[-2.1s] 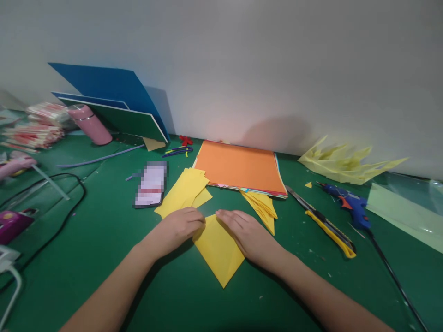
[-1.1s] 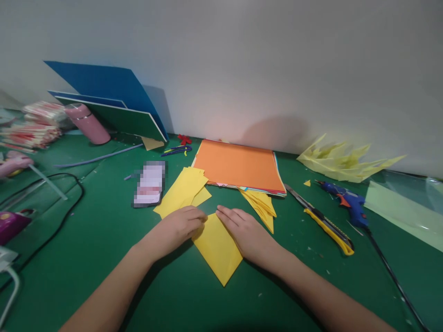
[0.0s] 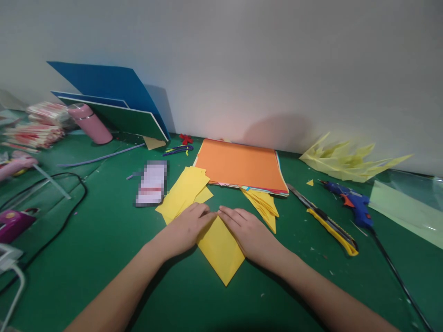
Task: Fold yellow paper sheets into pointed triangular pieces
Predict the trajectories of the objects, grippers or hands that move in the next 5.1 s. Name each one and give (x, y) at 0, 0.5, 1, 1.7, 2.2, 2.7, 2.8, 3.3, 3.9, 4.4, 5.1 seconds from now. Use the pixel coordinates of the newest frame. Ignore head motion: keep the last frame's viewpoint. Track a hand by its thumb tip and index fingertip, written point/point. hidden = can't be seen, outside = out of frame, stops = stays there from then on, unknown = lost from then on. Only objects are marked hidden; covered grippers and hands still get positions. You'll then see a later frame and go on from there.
left hand: (195, 222)/(215, 219) (199, 220)/(208, 223) (197, 223)/(209, 228) (201, 226)/(208, 231) (198, 228)/(200, 235) (201, 221)/(199, 223) (201, 222)/(198, 222) (209, 226)/(205, 228) (211, 249)/(213, 241) (210, 248)/(207, 234) (213, 241)/(210, 245)
right hand: (236, 229)/(217, 214) (236, 229)/(217, 214) (237, 229)/(216, 215) (234, 230)/(216, 214) (236, 228)/(219, 213) (237, 226)/(219, 214) (238, 227)/(219, 213) (238, 226)/(219, 215) (235, 227)/(220, 215) (236, 226)/(222, 208) (235, 220)/(230, 202)

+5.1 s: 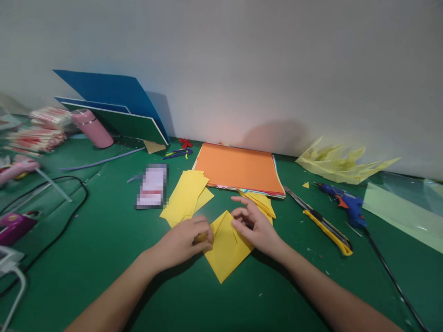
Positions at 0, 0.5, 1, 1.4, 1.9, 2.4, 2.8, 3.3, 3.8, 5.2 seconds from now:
folded yellow paper: (224, 245) (220, 224) (221, 245) (221, 246) (222, 245) (222, 247) (222, 247) (221, 236) (221, 229) (221, 229)
left hand: (212, 242)/(209, 246) (202, 221)/(201, 220) (198, 235)/(205, 249) (201, 243)/(207, 253) (219, 269)/(225, 221) (221, 286)/(227, 225) (222, 277)/(225, 230) (210, 247)/(210, 245) (206, 230)/(201, 235) (210, 230)/(200, 233)
right hand: (234, 221)/(228, 203) (235, 217)/(224, 218) (249, 241)/(229, 244) (243, 250)/(229, 249) (231, 260)/(229, 243) (233, 272)/(226, 241) (232, 278)/(226, 245) (238, 250)/(228, 248) (238, 234)/(228, 225) (242, 239)/(229, 230)

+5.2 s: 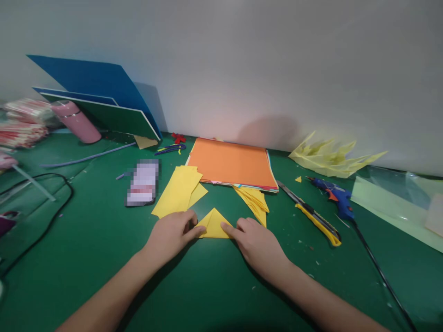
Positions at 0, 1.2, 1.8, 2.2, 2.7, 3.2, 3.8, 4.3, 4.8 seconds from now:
folded yellow paper: (214, 225) (217, 226) (213, 223) (211, 223) (213, 226) (214, 226) (216, 231) (212, 228) (221, 235)
left hand: (203, 227)/(193, 230) (206, 228)/(212, 232) (198, 220)/(209, 228) (199, 227)/(207, 226) (205, 232)/(205, 221) (205, 232)/(209, 221) (205, 233)/(214, 221) (208, 232)/(212, 216) (215, 232)/(211, 232)
right hand: (235, 234)/(222, 226) (240, 232)/(225, 231) (228, 250)/(205, 237) (223, 245)/(200, 236) (216, 231)/(214, 213) (215, 232)/(212, 213) (214, 237)/(211, 224) (215, 230)/(213, 215) (221, 218)/(221, 226)

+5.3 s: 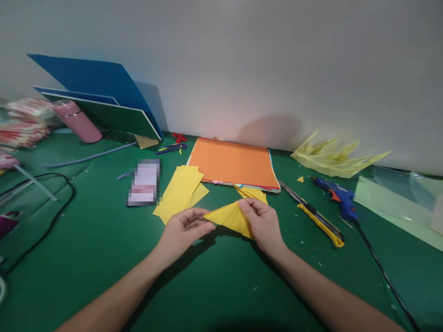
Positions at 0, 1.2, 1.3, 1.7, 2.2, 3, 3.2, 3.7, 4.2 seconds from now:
folded yellow paper: (230, 217) (214, 210) (213, 210) (217, 216) (217, 226) stops
left hand: (216, 225)/(209, 216) (206, 219)/(200, 216) (205, 219)/(199, 215) (204, 218)/(207, 222) (205, 224)/(212, 217) (204, 224)/(210, 215) (207, 222)/(210, 220) (206, 224)/(208, 231) (205, 227)/(208, 234)
right hand: (239, 202)/(237, 207) (224, 220)/(224, 219) (225, 218)/(224, 224) (229, 218)/(225, 217) (225, 224)/(220, 213) (226, 219)/(223, 220) (226, 219)/(223, 223) (227, 228)/(224, 232) (226, 233)/(220, 234)

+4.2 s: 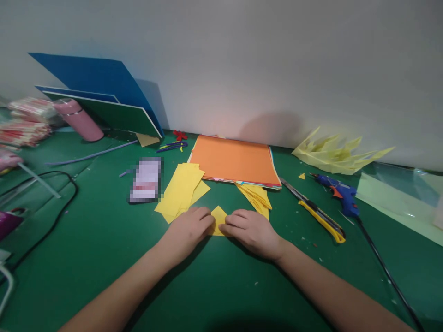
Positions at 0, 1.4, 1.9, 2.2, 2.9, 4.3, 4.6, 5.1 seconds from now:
folded yellow paper: (218, 223) (218, 221) (211, 223) (215, 225) (223, 224) (226, 229) stops
pile of folded yellow triangles: (257, 198) (257, 198) (257, 198) (257, 198) (257, 198) (244, 192) (246, 195) (255, 201)
left hand: (206, 223)/(209, 230) (209, 235)/(215, 242) (203, 255)/(218, 236) (204, 253)/(216, 238) (218, 229)/(216, 234) (220, 233)/(221, 233) (219, 231)/(229, 230) (222, 231)/(229, 233)
right hand: (227, 229)/(221, 231) (228, 233)/(218, 234) (220, 230)/(205, 222) (234, 227)/(217, 223) (232, 236)/(224, 224) (266, 215)/(242, 200) (261, 218)/(242, 206) (355, 208)/(344, 204)

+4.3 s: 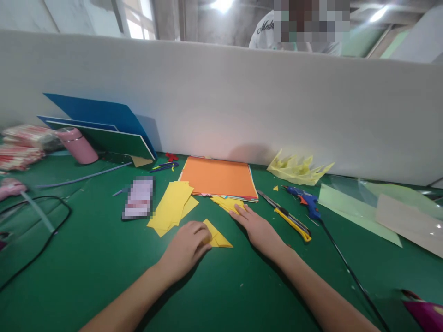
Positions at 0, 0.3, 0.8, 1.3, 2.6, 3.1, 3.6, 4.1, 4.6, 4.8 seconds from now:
folded yellow paper: (215, 237) (215, 236) (217, 236) (225, 239) (230, 237) (234, 214) (230, 204) (234, 203) (227, 201) (227, 201)
pile of folded yellow triangles: (230, 205) (231, 207) (239, 211) (239, 211) (233, 205) stops
stack of yellow paper sheets: (172, 206) (172, 206) (172, 206) (172, 206) (172, 206) (172, 206) (172, 206) (172, 206) (178, 200) (179, 199)
left hand: (210, 244)/(211, 243) (209, 241)/(218, 241) (211, 240)/(218, 243) (219, 251)/(226, 252) (224, 258)/(234, 252) (225, 225)/(237, 223) (221, 203)/(226, 203) (224, 215)/(229, 212) (182, 212)/(171, 193) (180, 210)/(173, 194)
right hand: (251, 225)/(230, 213) (246, 228)/(230, 218) (320, 213)/(314, 211) (310, 211)/(314, 210) (255, 213)/(241, 205) (253, 215)/(239, 205) (237, 216)/(234, 205) (241, 212)/(236, 207) (240, 216)/(237, 210) (237, 221)/(231, 219)

